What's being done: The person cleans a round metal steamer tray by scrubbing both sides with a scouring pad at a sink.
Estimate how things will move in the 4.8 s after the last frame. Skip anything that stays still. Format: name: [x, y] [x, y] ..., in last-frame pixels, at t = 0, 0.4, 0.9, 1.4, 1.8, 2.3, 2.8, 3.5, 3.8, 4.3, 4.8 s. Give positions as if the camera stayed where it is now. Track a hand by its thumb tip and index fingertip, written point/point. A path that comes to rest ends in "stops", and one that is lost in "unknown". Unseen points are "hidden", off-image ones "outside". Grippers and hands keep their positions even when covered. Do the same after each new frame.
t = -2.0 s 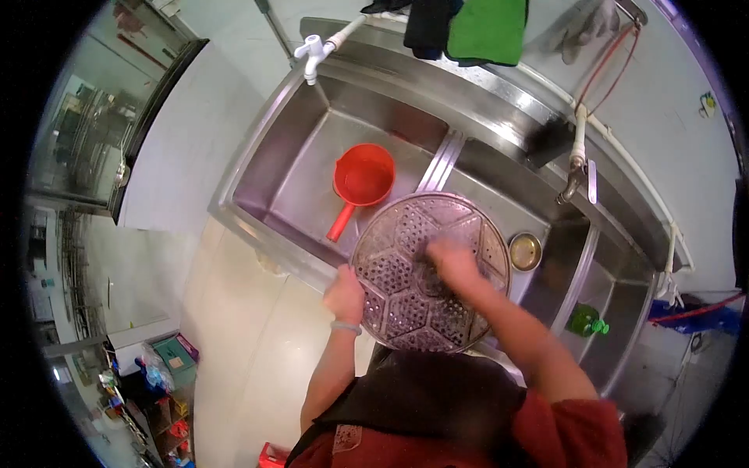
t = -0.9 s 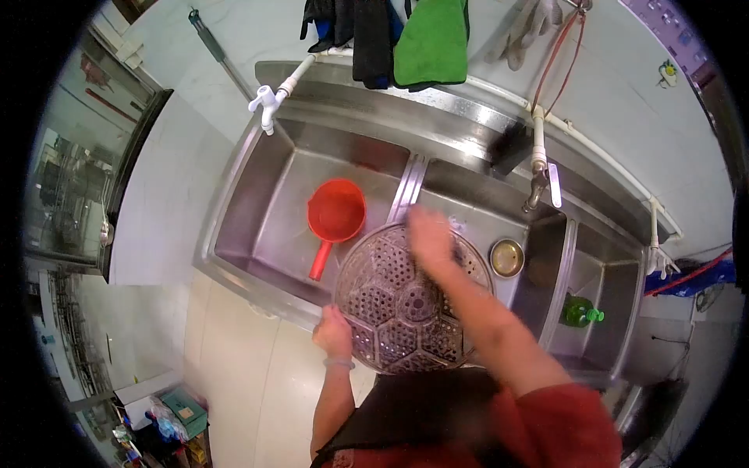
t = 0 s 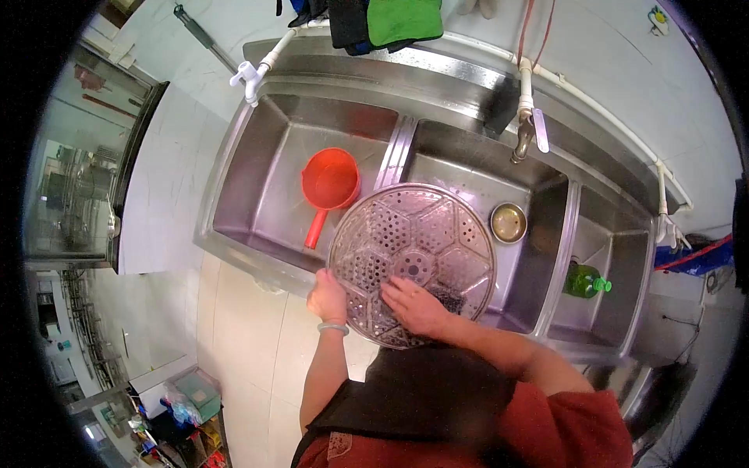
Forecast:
round perforated metal steamer tray: [412, 266] [410, 268] [410, 268] [411, 268] [411, 267] [413, 269] [413, 268] [413, 272] [409, 271] [426, 263] [458, 244]
dark gray mesh scouring pad: [438, 301] [456, 280] [467, 272] [490, 268] [474, 287] [456, 304] [431, 277] [441, 313] [419, 259] [490, 223] [478, 311]
left hand: [330, 270]/[325, 272] [331, 272]/[327, 276] [330, 271]/[326, 273] [331, 272]/[327, 274] [332, 271]/[327, 275] [332, 272]/[328, 277] [334, 272]/[329, 278] [335, 269]/[330, 276] [334, 269]/[330, 278] [350, 267]/[345, 266] [473, 273]/[460, 265]
right hand: [398, 312]/[388, 296] [422, 282]/[415, 278] [452, 261]/[445, 257] [484, 267]/[478, 260] [444, 293]/[437, 285] [451, 303]/[447, 297] [417, 287]/[412, 283] [417, 343]/[414, 343] [406, 252]/[398, 246] [481, 201]/[483, 195] [467, 273]/[465, 251]

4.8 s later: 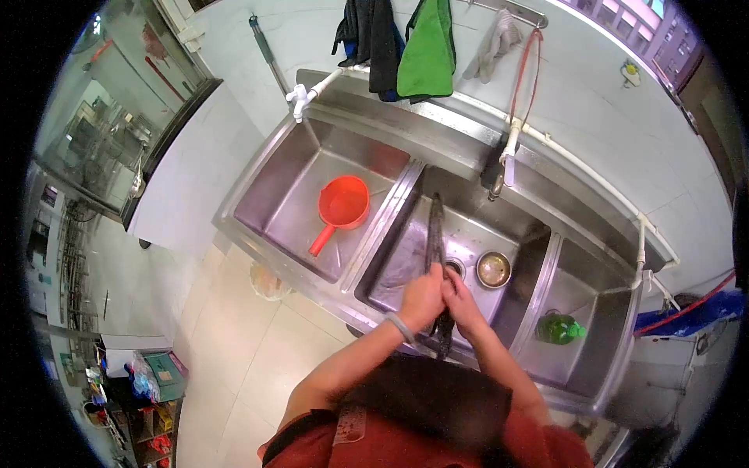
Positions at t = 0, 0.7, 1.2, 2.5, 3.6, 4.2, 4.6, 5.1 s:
round perforated metal steamer tray: [437, 260] [460, 263] [399, 268] [401, 234] [382, 276] [378, 267] [381, 262] [384, 269]
dark gray mesh scouring pad: [446, 322] [496, 348] [482, 299] [417, 266] [391, 217] [366, 230] [373, 201] [362, 231]
left hand: [445, 285]/[435, 278] [381, 279]/[384, 272] [341, 289]/[342, 279] [367, 222]/[363, 224] [324, 288]/[323, 294] [324, 269]/[316, 264] [333, 248]/[326, 253] [341, 251]/[333, 256]
right hand: [440, 283]/[442, 269] [512, 312]/[510, 303] [488, 262]/[499, 263] [415, 269]/[422, 248] [390, 219]/[392, 208] [365, 221]/[351, 212] [376, 194]/[365, 192] [357, 227]/[356, 223]

